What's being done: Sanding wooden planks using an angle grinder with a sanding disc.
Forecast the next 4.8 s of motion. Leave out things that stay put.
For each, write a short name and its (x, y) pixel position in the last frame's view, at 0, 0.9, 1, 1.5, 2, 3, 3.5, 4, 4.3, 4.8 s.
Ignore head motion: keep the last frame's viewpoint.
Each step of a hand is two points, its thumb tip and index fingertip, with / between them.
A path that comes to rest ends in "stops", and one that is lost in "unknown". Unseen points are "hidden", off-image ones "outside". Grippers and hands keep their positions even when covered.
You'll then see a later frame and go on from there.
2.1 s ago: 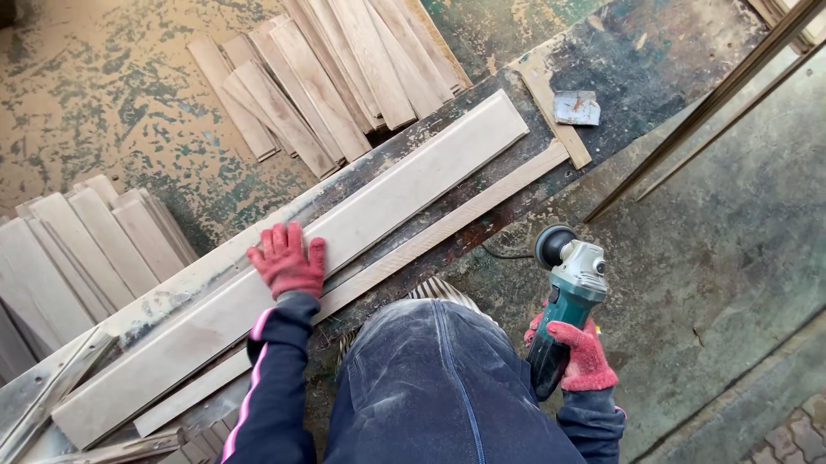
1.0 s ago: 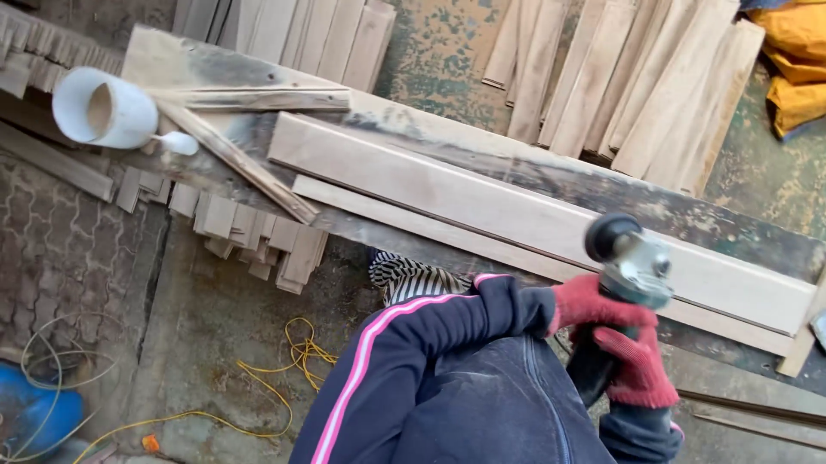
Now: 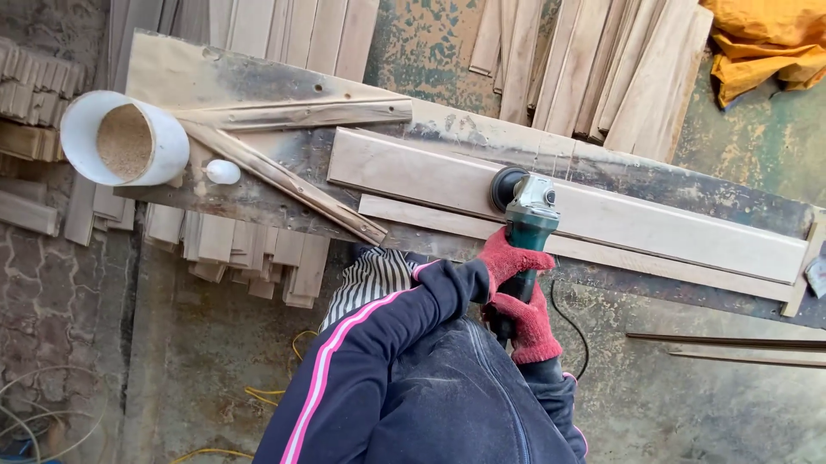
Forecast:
teal angle grinder with sanding disc: (524, 245) (495, 233) (488, 231) (445, 212) (394, 208) (421, 213) (478, 231) (376, 209) (390, 206) (533, 236)
left hand: (559, 265)/(537, 238) (527, 253)/(510, 229) (518, 249)/(502, 226) (472, 223)/(459, 207) (426, 211)/(417, 201) (449, 211)/(439, 205) (501, 238)/(491, 228) (404, 196)/(394, 194) (417, 194)/(407, 193) (556, 243)/(541, 231)
right hand: (488, 299)/(508, 285) (467, 290)/(486, 277) (460, 287)/(478, 274) (418, 273)/(439, 257) (376, 269)/(400, 247) (401, 269)/(425, 251) (449, 284)/(469, 274) (363, 267)/(385, 244) (376, 262)/(397, 243) (493, 284)/(511, 276)

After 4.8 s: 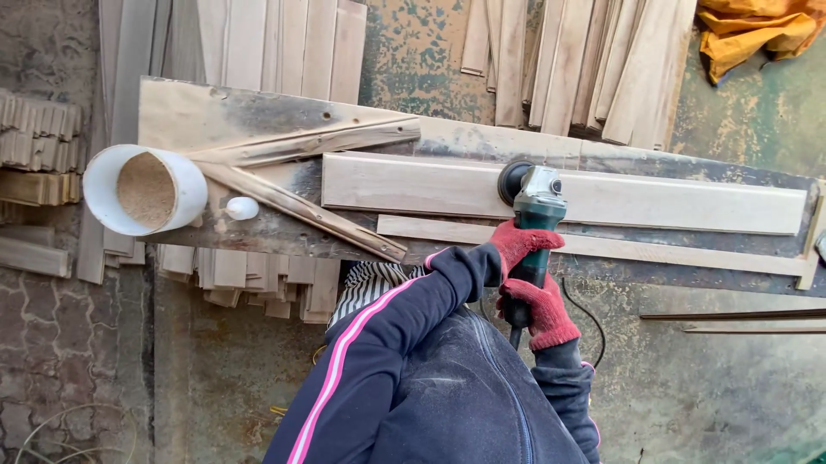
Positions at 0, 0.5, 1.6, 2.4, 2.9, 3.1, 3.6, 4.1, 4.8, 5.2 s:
teal angle grinder with sanding disc: (532, 236) (461, 221) (432, 231) (456, 228) (526, 241) (491, 243) (392, 246) (448, 251) (431, 248) (386, 252)
left hand: (554, 242)/(538, 230) (492, 224)/(475, 219) (455, 228)/(445, 221) (478, 251)/(479, 230) (556, 247)/(535, 233) (519, 246)/(503, 237) (423, 247)/(412, 237) (471, 251)/(460, 240) (457, 247)/(444, 235) (415, 246)/(404, 237)
right hand: (495, 286)/(512, 277) (451, 283)/(467, 262) (418, 295)/(436, 277) (444, 292)/(460, 271) (502, 302)/(514, 285) (480, 303)/(492, 283) (387, 314)/(402, 284) (432, 309)/(449, 289) (425, 308)/(439, 287) (391, 315)/(405, 287)

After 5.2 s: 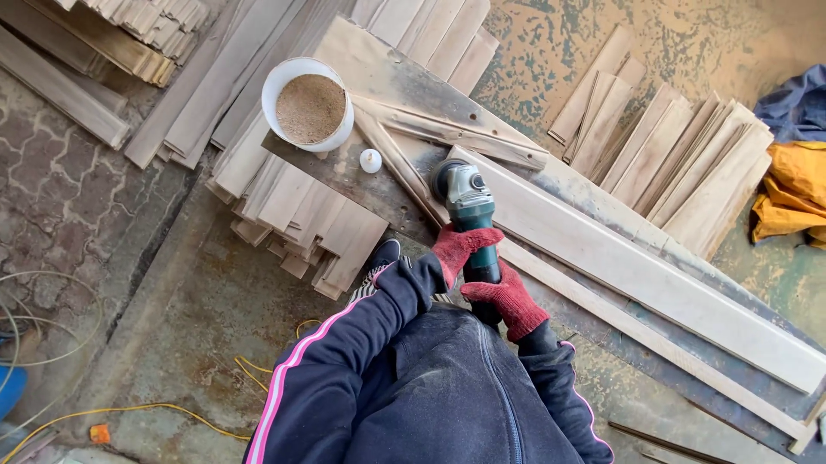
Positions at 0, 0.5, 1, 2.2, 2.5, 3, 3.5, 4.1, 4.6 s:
teal angle grinder with sanding disc: (474, 232) (482, 233) (507, 235) (580, 287) (553, 260) (486, 222) (571, 275) (551, 246) (488, 217)
left hand: (508, 235)/(490, 227) (499, 221)/(499, 231) (540, 241)/(524, 229) (609, 304)/(588, 282) (576, 270)/(558, 253) (517, 226)/(500, 217) (588, 286)/(575, 269) (569, 255)/(555, 243) (515, 224)/(501, 217)
right hand: (459, 289)/(475, 272) (465, 290)/(479, 274) (478, 288)/(493, 277) (539, 312)/(548, 308) (515, 300)/(526, 294) (463, 269)/(478, 263) (534, 308)/(545, 307) (534, 273)/(537, 280) (477, 257)/(483, 259)

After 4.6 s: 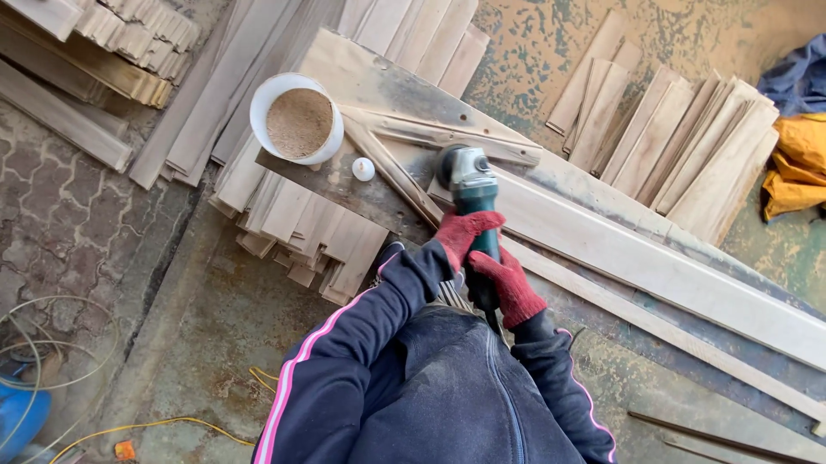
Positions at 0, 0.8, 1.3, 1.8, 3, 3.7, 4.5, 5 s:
teal angle grinder with sanding disc: (476, 217) (534, 267) (469, 240) (563, 290) (578, 304) (548, 281) (532, 260) (621, 305)
left hand: (505, 220)/(492, 214) (561, 278)/(544, 263) (503, 246)/(486, 237) (584, 303)/(569, 283) (604, 322)/(586, 302) (569, 292)/(554, 274) (563, 268)/(545, 259) (640, 324)/(619, 303)
right hand: (467, 259)/(475, 260) (517, 306)/(523, 307) (465, 283)/(473, 281) (539, 316)/(538, 324) (556, 336)/(558, 339) (531, 317)/(534, 320) (526, 296)/(530, 296) (601, 327)/(597, 334)

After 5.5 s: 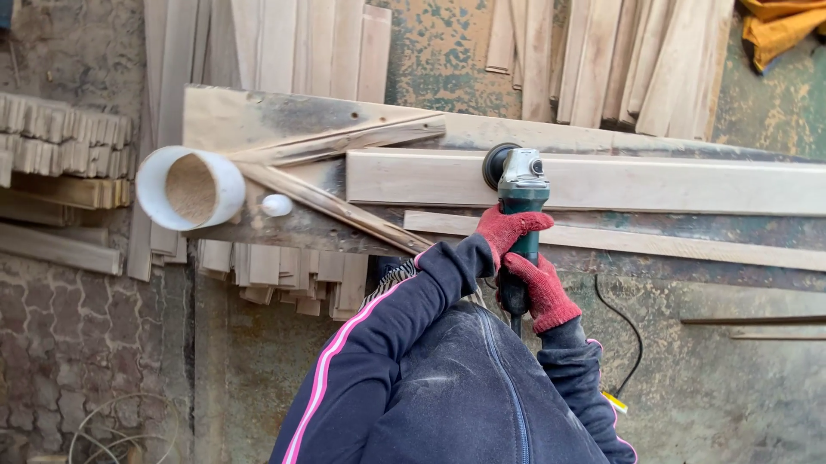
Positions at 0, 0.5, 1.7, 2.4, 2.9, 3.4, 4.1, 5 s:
teal angle grinder with sanding disc: (518, 219) (420, 216) (517, 219) (455, 210) (499, 221) (449, 209) (620, 208) (581, 209)
left hand: (546, 219)/(527, 209) (445, 210)/(434, 203) (545, 215)/(525, 209) (483, 201)/(466, 200) (531, 218)/(511, 211) (475, 194)/(455, 200) (646, 217)/(622, 205) (610, 201)/(598, 197)
right hand: (495, 260)/(505, 260) (412, 255)/(424, 254) (512, 266)/(521, 264) (459, 256)/(471, 249) (496, 269)/(504, 262) (459, 249)/(468, 238) (602, 237)/(604, 243) (570, 244)/(576, 250)

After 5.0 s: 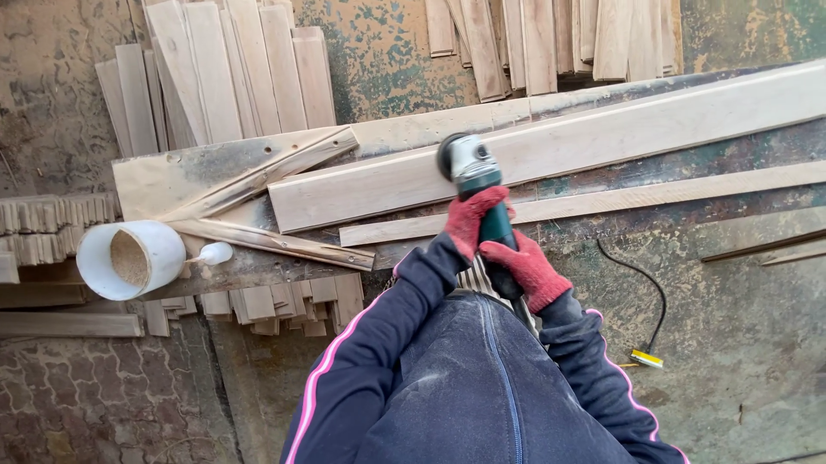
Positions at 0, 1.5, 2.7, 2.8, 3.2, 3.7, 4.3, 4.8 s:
teal angle grinder with sanding disc: (484, 206) (484, 233) (493, 238) (482, 237) (391, 246) (300, 259) (496, 221) (465, 228)
left hand: (504, 195)/(501, 189) (510, 231)/(500, 223) (515, 228)/(505, 223) (504, 231)/(492, 223) (410, 231)/(406, 225) (307, 240)/(316, 239) (525, 214)/(512, 200) (490, 219)/(479, 208)
right hand: (480, 244)/(492, 246) (475, 280)/(487, 272) (475, 279)/(487, 273) (467, 281)/(481, 277) (386, 292)/(402, 278) (300, 308)/(325, 285) (473, 259)/(482, 255) (448, 273)/(460, 267)

